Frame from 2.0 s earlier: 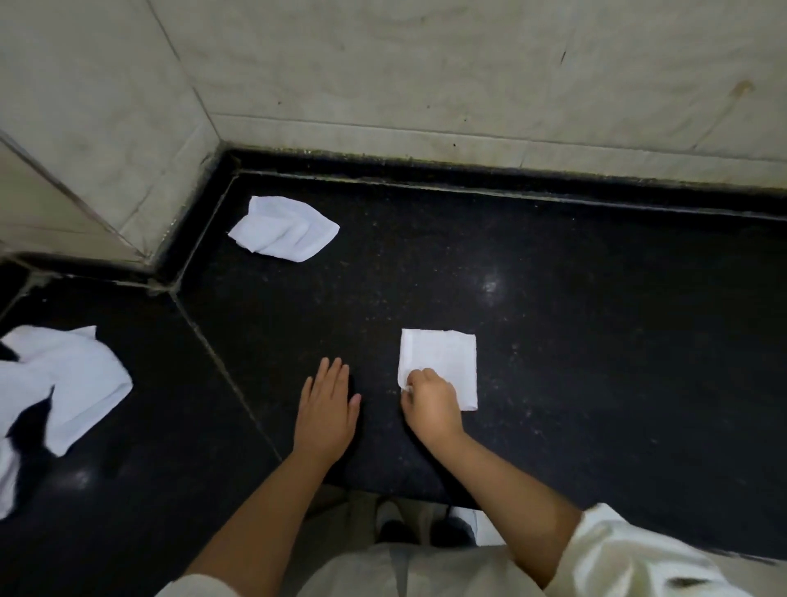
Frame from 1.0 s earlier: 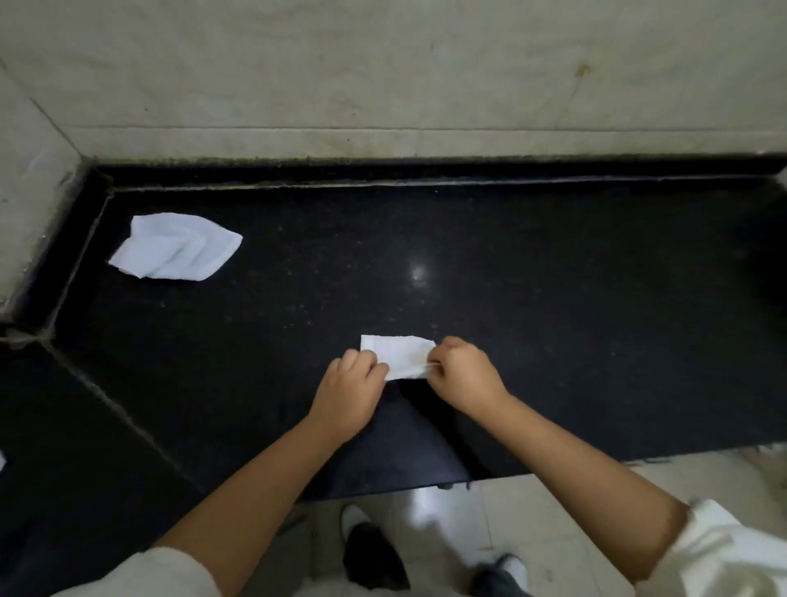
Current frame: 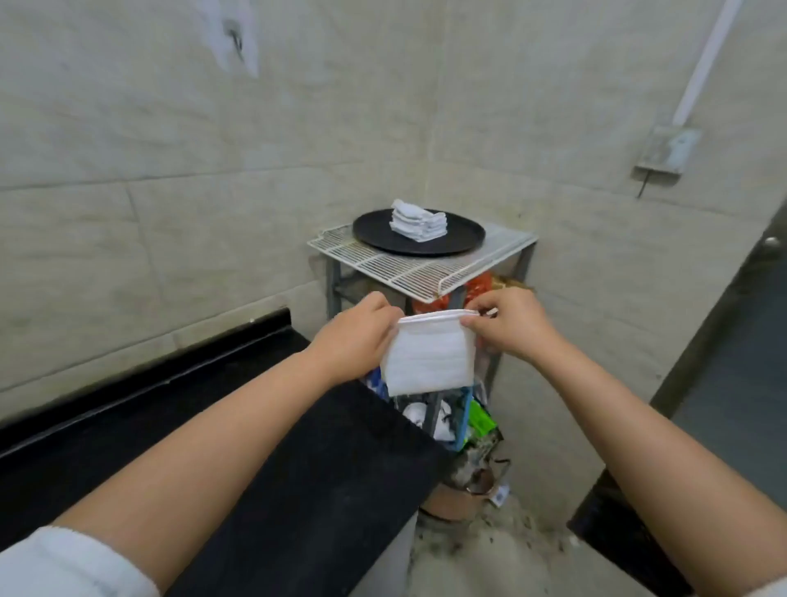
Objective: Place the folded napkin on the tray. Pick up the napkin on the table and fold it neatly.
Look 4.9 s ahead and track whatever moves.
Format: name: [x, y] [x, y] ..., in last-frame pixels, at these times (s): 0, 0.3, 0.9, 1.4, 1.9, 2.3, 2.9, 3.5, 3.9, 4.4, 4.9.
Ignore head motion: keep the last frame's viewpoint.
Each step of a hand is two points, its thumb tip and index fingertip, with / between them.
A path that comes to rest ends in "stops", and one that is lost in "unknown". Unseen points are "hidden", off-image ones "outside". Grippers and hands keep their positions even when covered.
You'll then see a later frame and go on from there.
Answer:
white cloth napkin: [429, 353] [452, 219] [441, 157] [448, 186] [459, 188] hidden hidden hidden hidden hidden hidden
left hand: [395, 325]/[400, 314] [425, 211]/[424, 215] [418, 174]/[415, 170] [427, 215]/[420, 211] [361, 237]/[341, 233] outside unknown
right hand: [462, 314]/[458, 311] [477, 212]/[477, 212] [443, 176]/[438, 177] [442, 212]/[439, 216] [393, 213]/[371, 206] [96, 462]/[14, 428] unknown

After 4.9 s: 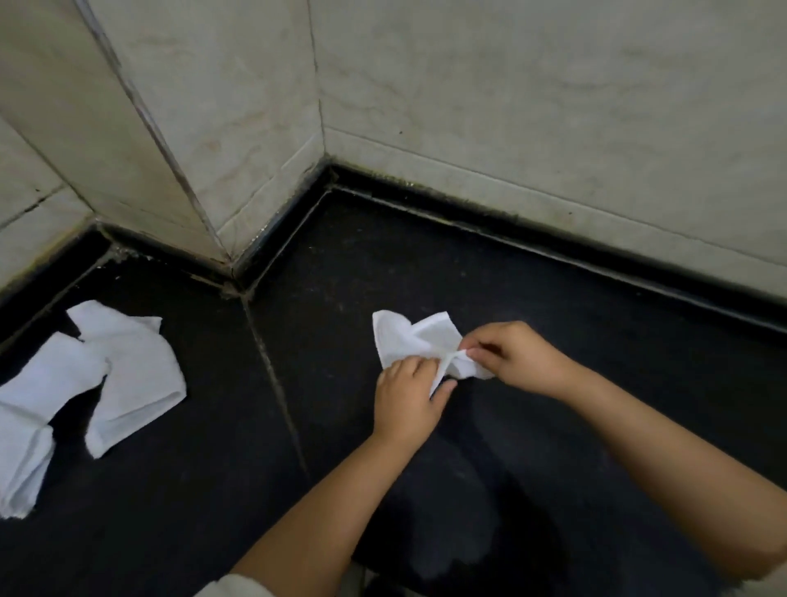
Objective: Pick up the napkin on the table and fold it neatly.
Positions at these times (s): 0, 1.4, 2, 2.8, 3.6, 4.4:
white cloth napkin: [424, 343] [632, 584] [620, 558] [688, 476] [616, 511] [572, 486]
left hand: [450, 386]/[439, 382] [549, 520]/[551, 512] [565, 458]/[559, 453] [575, 454]/[570, 452] [551, 480]/[546, 429] [507, 502]/[501, 492]
right hand: [466, 348]/[457, 351] outside [738, 582]/[715, 572] outside [706, 587]/outside [588, 592]/[564, 549]

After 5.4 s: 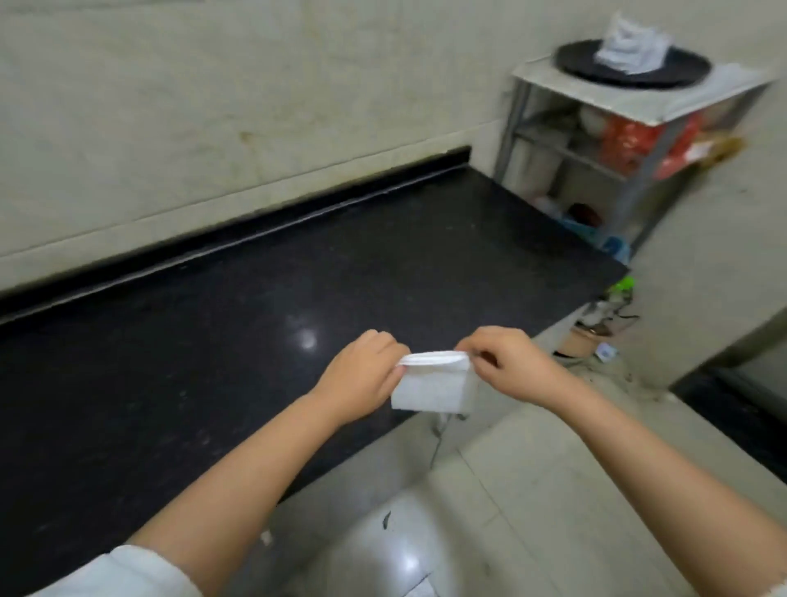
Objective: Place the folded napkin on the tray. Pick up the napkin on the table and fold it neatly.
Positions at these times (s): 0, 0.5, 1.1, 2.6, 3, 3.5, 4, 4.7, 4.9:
white cloth napkin: [433, 382] [712, 221] [746, 7] hidden hidden hidden hidden hidden hidden
left hand: [402, 367]/[399, 366] [694, 194]/[685, 188] outside [615, 119]/[579, 109] [533, 551]/[453, 596] unknown
right hand: [472, 352]/[451, 352] [774, 206]/[751, 197] outside [630, 91]/[594, 76] [495, 370]/[419, 360] outside outside outside outside

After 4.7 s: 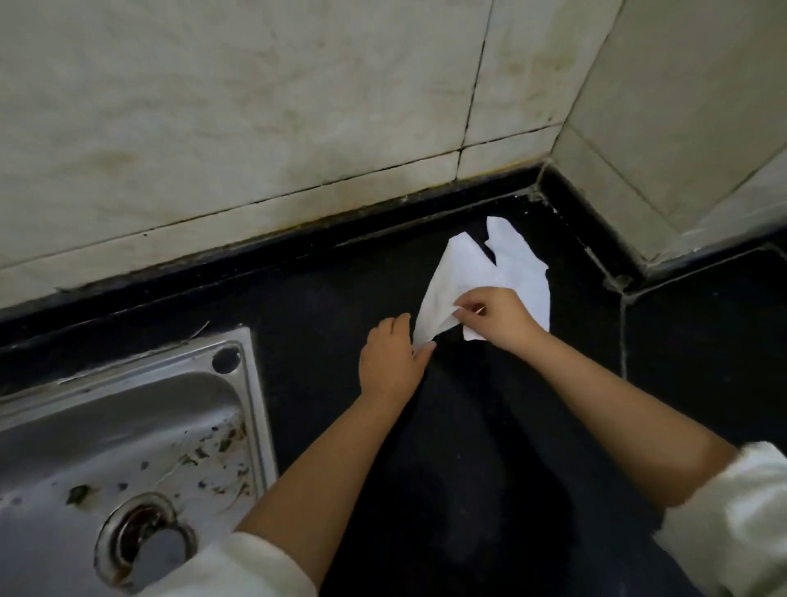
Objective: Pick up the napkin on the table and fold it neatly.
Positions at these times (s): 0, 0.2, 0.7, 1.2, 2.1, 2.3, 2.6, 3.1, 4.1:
white cloth napkin: [451, 282] [473, 323] outside outside outside outside outside outside outside
left hand: [428, 336]/[405, 308] [466, 329]/[465, 332] outside outside outside outside outside outside outside
right hand: [456, 310]/[453, 303] [515, 335]/[507, 337] outside outside outside outside outside outside outside

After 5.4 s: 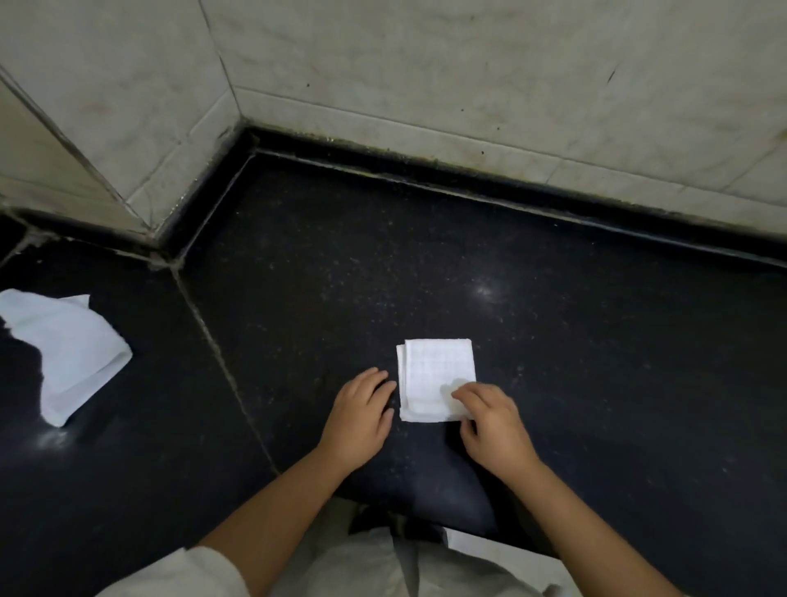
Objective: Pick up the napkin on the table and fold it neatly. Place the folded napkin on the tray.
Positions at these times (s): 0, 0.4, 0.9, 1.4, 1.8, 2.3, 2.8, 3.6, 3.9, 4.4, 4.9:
white cloth napkin: [437, 379] [439, 375] outside outside hidden hidden outside hidden hidden hidden hidden
left hand: [391, 418]/[391, 412] [427, 468]/[422, 428] [751, 539]/[700, 510] outside unknown
right hand: [470, 450]/[453, 412] [476, 428]/[463, 418] outside/[784, 532] outside unknown

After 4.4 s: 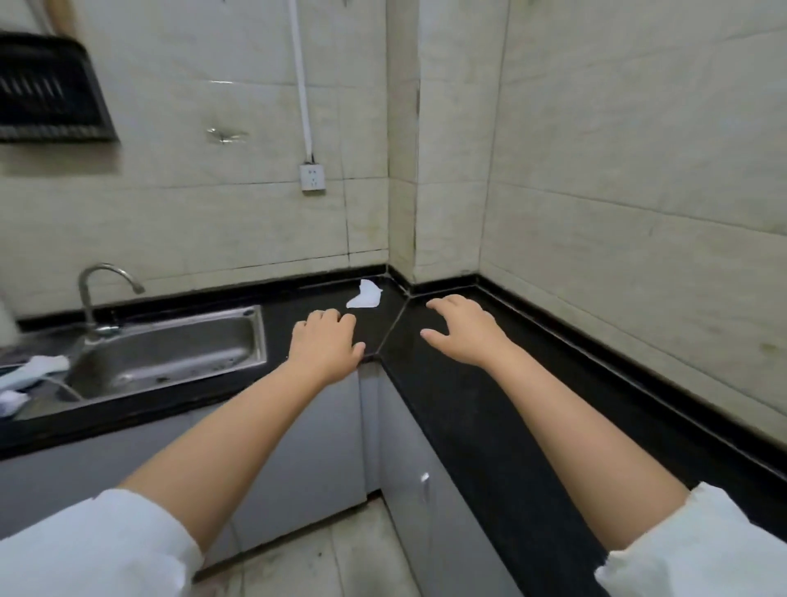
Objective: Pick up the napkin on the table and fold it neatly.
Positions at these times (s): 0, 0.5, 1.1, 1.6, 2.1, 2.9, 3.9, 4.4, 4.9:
white cloth napkin: [366, 295] [366, 295] [366, 295] [369, 294] [452, 290] [474, 410] [492, 407] [495, 414] [497, 418]
left hand: [361, 339]/[347, 318] [327, 290]/[320, 281] [342, 295]/[343, 293] [365, 300]/[365, 301] [441, 266]/[443, 271] [451, 380]/[451, 381] [493, 361]/[490, 365] [446, 388]/[440, 395] [477, 383]/[492, 380]
right hand: [421, 329]/[428, 300] [381, 293]/[389, 289] [370, 299]/[375, 300] [375, 293]/[375, 295] [481, 278]/[482, 281] [491, 440]/[490, 445] [536, 430]/[536, 433] [478, 469]/[491, 461] [511, 451]/[517, 470]

